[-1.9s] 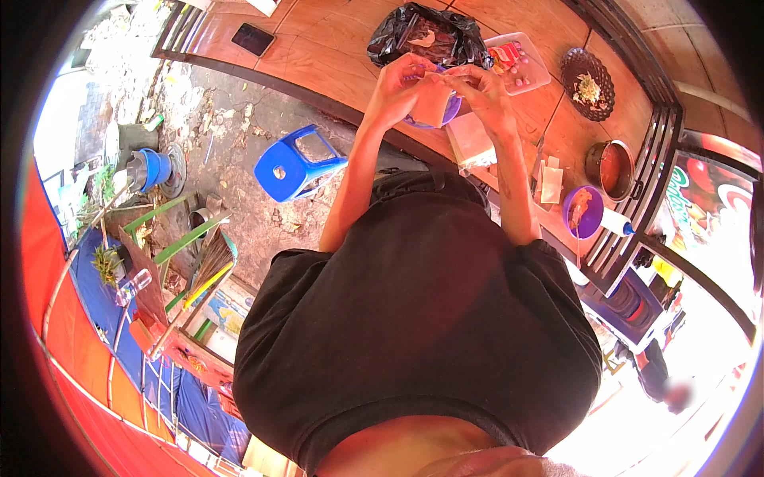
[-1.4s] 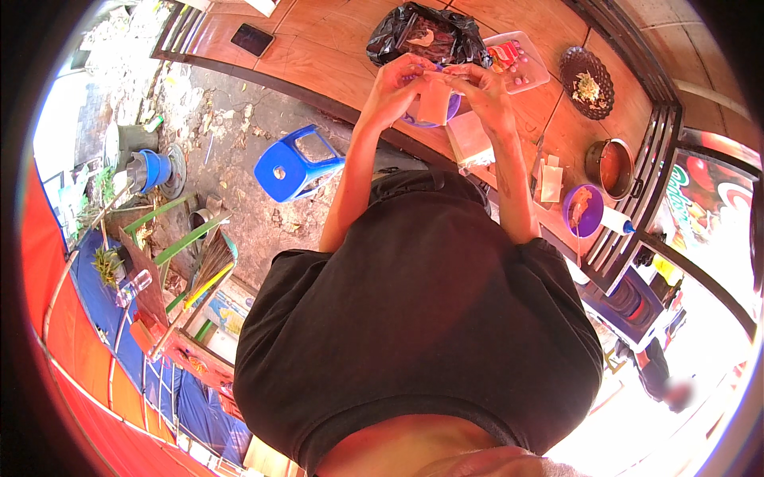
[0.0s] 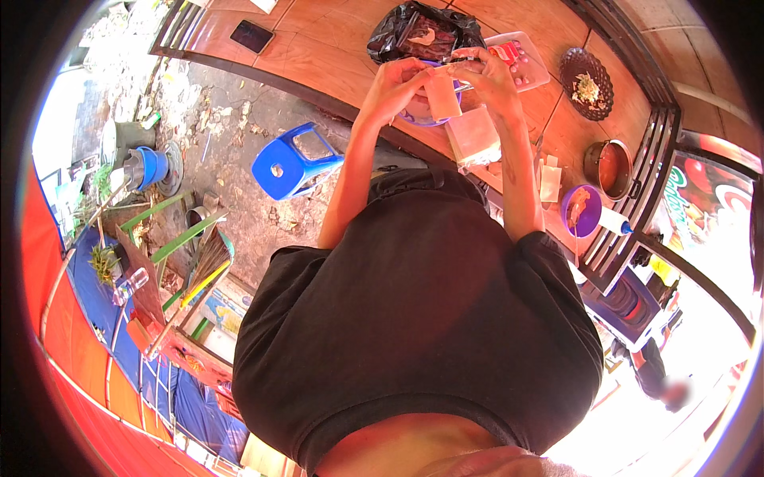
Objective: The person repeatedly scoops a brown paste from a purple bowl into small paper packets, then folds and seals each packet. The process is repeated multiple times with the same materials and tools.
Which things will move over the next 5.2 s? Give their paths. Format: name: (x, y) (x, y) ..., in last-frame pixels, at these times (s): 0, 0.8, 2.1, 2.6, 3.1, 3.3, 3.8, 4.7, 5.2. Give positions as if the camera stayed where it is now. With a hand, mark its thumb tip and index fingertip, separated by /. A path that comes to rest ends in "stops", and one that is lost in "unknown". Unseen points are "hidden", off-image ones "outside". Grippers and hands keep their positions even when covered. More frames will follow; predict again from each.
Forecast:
folded wrapper packet: (442, 94) (429, 76) (427, 75) (424, 77) (421, 77) (421, 74) (418, 71) (412, 70) (430, 82)
left hand: (432, 71)/(435, 76) (412, 60)/(428, 67) (426, 70)/(421, 48) (423, 72)/(422, 52) (419, 72)/(420, 52) (418, 70)/(420, 49) (415, 68)/(417, 49) (407, 62)/(411, 48) (425, 72)/(426, 64)
right hand: (451, 69)/(452, 55) (424, 96)/(429, 61) (432, 97)/(439, 59) (426, 99)/(436, 57) (427, 96)/(435, 57) (424, 96)/(432, 57) (422, 99)/(430, 61) (445, 80)/(451, 59) (450, 66)/(444, 59)

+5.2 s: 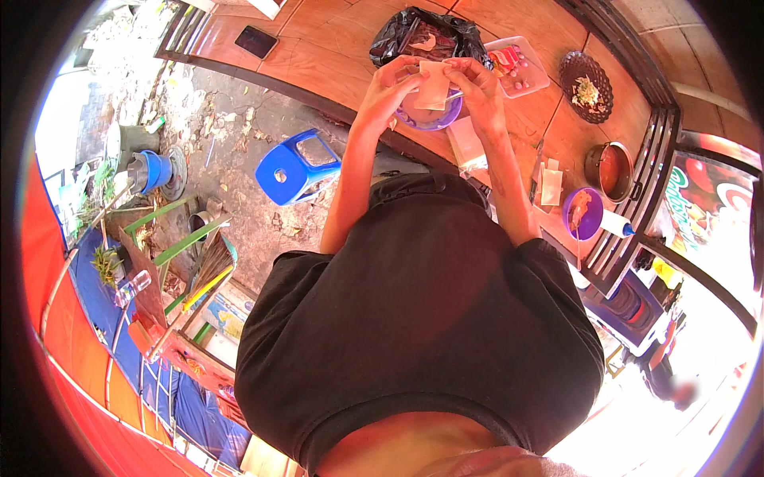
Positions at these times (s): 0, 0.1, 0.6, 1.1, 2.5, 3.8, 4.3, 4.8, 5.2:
folded wrapper packet: (431, 86) (434, 88) (438, 91) (440, 93) (437, 92) (424, 83) (402, 84) (390, 83) (382, 81)
left hand: (426, 76)/(427, 68) (428, 76)/(430, 69) (426, 76)/(433, 69) (423, 66)/(432, 69) (433, 71)/(434, 76) (412, 80)/(415, 67) (392, 80)/(392, 71) (382, 78)/(378, 69) (371, 78)/(367, 69)
right hand: (450, 70)/(444, 64) (449, 69)/(444, 63) (451, 74)/(446, 67) (453, 73)/(448, 67) (448, 73)/(444, 67) (443, 70)/(441, 61) (468, 96)/(476, 91) (413, 133)/(425, 114) (401, 142)/(423, 120)

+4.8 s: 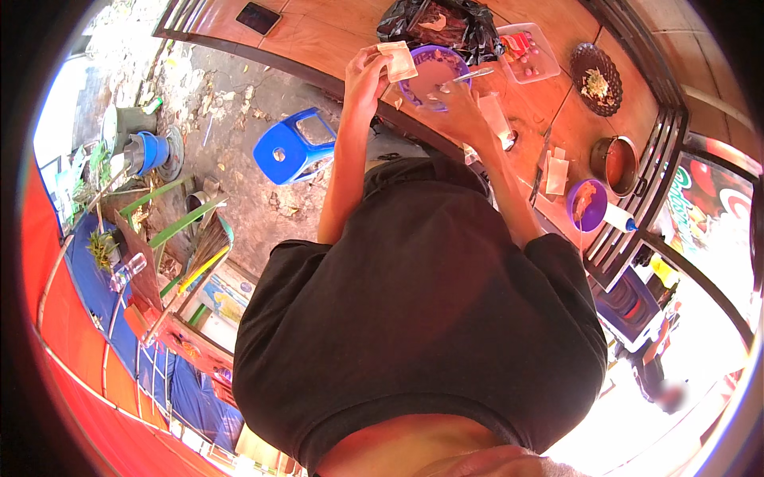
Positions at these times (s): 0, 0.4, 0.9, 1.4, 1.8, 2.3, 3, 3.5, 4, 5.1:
folded wrapper packet: (398, 61) (390, 59) (413, 57) (425, 48) (428, 48) (433, 60) (428, 70) (428, 74) (434, 72) (422, 56)
left hand: (389, 56)/(386, 47) (379, 56)/(374, 46) (405, 57)/(405, 42) (428, 56)/(424, 36) (425, 56)/(419, 34) (427, 60)/(428, 45) (425, 48)/(426, 51) (421, 53)/(423, 57) (418, 51)/(424, 55) (381, 31)/(397, 34)
right hand: (419, 114)/(432, 94) (406, 122)/(429, 100) (439, 84)/(435, 62) (409, 74)/(424, 44) (407, 68)/(418, 42) (448, 40)/(441, 45) (440, 54)/(436, 54) (446, 57)/(438, 57) (443, 78)/(440, 70) (431, 52)/(426, 49)

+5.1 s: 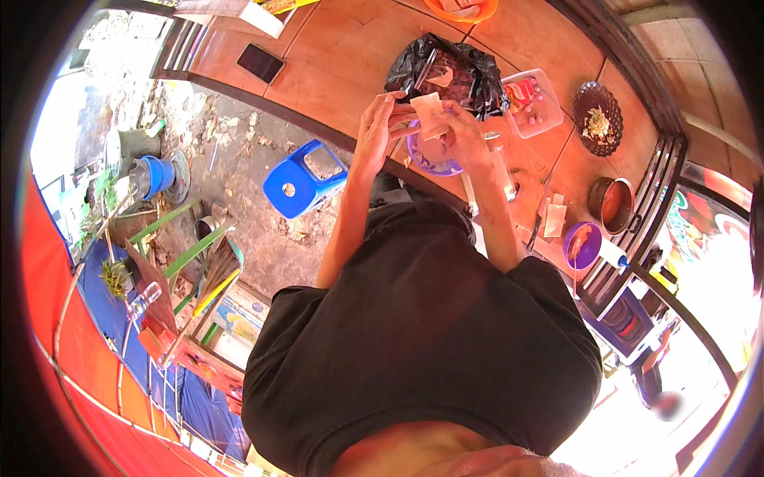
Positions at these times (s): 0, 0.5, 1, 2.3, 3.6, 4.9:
folded wrapper packet: (430, 116) (461, 13) (451, 2) hidden hidden hidden
left hand: (390, 96)/(405, 95) (346, 84)/(355, 82) (339, 94)/(346, 93) (440, 147)/(441, 147) (491, 201)/(496, 191) (490, 179)/(494, 167)
right hand: (438, 113)/(433, 106) (466, 10)/(464, 12) outside (459, 197)/(460, 187) (510, 235)/(513, 223) (511, 235)/(509, 224)

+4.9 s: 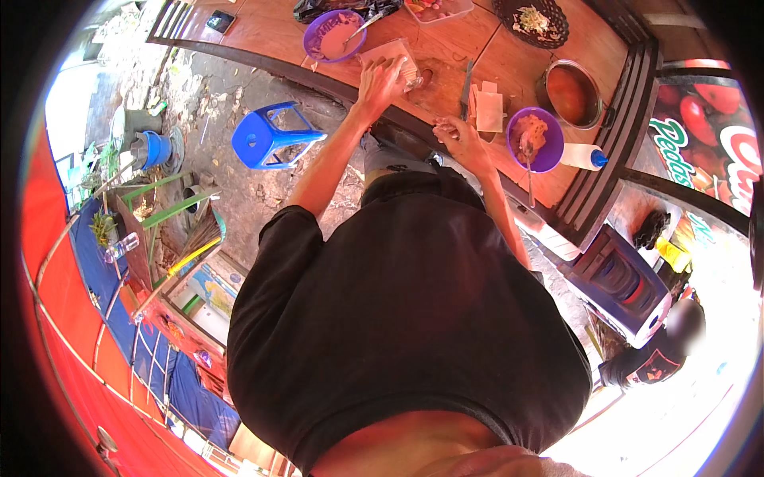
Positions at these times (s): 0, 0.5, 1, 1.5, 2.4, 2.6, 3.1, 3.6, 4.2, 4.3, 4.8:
square wrapper sheet: hidden (410, 74) (447, 77) (420, 34) (411, 24) (412, 21) outside (435, 3) (442, 16) (451, 17) (461, 22)
square wrapper sheet: hidden (410, 74) (444, 77) (419, 36) (411, 25) (412, 24) (415, 16) (413, 23) (402, 26) stops
left hand: (402, 72)/(403, 59) (408, 83)/(415, 66) (448, 76)/(446, 62) (418, 27)/(422, 27) (409, 17)/(412, 18) (409, 18)/(410, 18) (409, 12)/(414, 16) (414, 19)/(422, 20) (405, 30)/(406, 26) (401, 28)/(402, 23) (390, 24)/(389, 21)
right hand: (435, 130)/(436, 123) (438, 124)/(436, 119) (460, 79)/(457, 68) (435, 39)/(432, 26) (425, 17)/(423, 17) (431, 16)/(428, 18) (460, 11)/(458, 11) (466, 19)/(462, 17) (447, 21)/(446, 12) (455, 20)/(455, 12) (477, 25)/(474, 14)

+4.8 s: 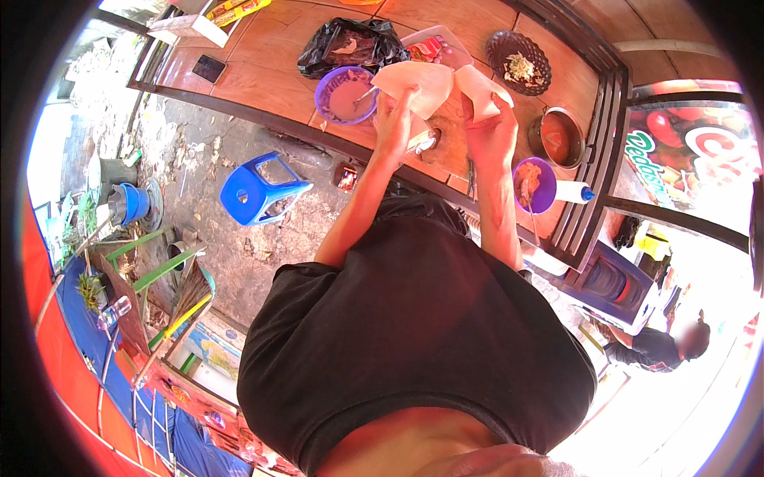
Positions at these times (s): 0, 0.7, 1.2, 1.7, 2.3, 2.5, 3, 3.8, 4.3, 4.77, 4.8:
square wrapper sheet: (480, 91) (490, 125) (459, 118) (444, 117) (480, 143) (481, 152) (487, 166) (488, 179) stops
square wrapper sheet: (414, 87) (453, 138) (423, 143) (454, 134) stops
metal spoon: (532, 215) (532, 215) (532, 215) (530, 211) (527, 207) (531, 202) (537, 201) (536, 200) (531, 205) stops
left hand: (410, 89)/(406, 83) (456, 136)/(453, 132) (441, 104)/(457, 109) (403, 87)/(450, 90) (462, 134)/(478, 126) (467, 144)/(483, 135) (478, 157)/(490, 152) (481, 169)/(494, 167) stops
right hand: (497, 96)/(489, 82) (503, 127)/(501, 114) (478, 117)/(470, 110) (497, 144)/(510, 131) (528, 208)/(535, 204) (531, 206)/(533, 201) (547, 213)/(543, 201) (542, 212)/(538, 199) (536, 213)/(531, 202) stops

